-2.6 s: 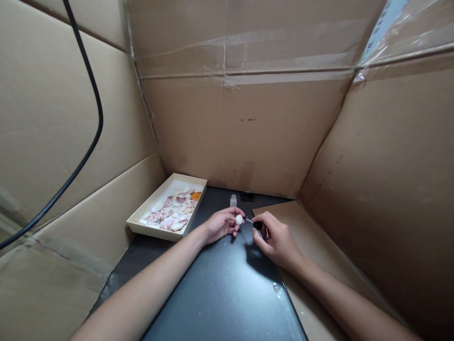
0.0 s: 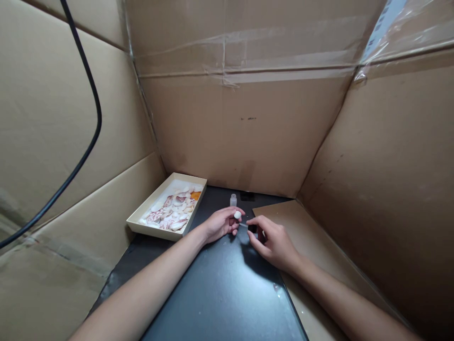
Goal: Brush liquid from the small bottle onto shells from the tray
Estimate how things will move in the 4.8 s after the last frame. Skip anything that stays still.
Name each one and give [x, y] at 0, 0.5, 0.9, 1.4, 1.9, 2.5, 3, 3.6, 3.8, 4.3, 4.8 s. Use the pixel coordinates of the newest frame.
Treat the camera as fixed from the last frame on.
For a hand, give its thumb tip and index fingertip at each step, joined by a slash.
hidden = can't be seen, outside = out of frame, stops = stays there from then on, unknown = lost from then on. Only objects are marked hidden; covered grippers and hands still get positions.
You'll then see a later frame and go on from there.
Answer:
small brush with black cap: [250, 227] [252, 223] [254, 224] [254, 224] [253, 225] [254, 220] [254, 220] [253, 222] [256, 220] stops

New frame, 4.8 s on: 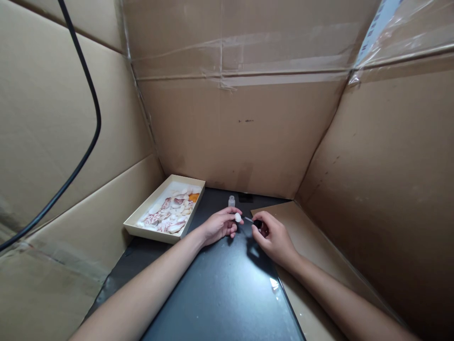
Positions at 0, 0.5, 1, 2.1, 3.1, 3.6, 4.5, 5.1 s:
right hand: [253, 228]/[252, 223] [254, 229]/[252, 226] [253, 230]/[252, 226] [250, 230]/[250, 226] [250, 232]/[248, 230] stops

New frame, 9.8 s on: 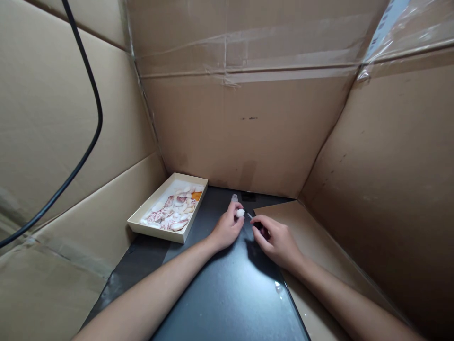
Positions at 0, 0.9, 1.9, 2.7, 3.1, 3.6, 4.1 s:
left hand: [244, 217]/[243, 212] [250, 225]/[242, 219] [243, 224]/[248, 219] [240, 224]/[246, 218] stops

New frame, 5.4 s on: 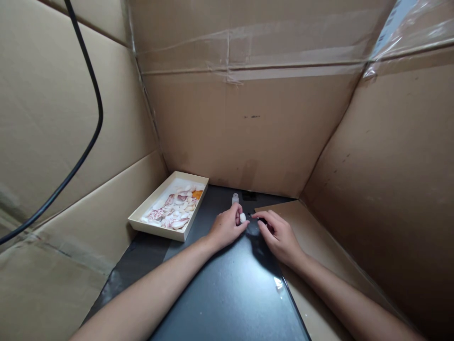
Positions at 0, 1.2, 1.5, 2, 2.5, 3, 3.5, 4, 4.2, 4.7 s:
small brush with black cap: [260, 220] [260, 221] [261, 221] [257, 227] [256, 225] [255, 231] [255, 226] [255, 226] [259, 221] [259, 221]
right hand: [258, 223]/[251, 219] [259, 225]/[251, 223] [259, 224]/[251, 222] [255, 229]/[247, 225] [254, 230]/[247, 227] [253, 232]/[245, 229] [254, 230]/[247, 227] [255, 227]/[247, 224] stops

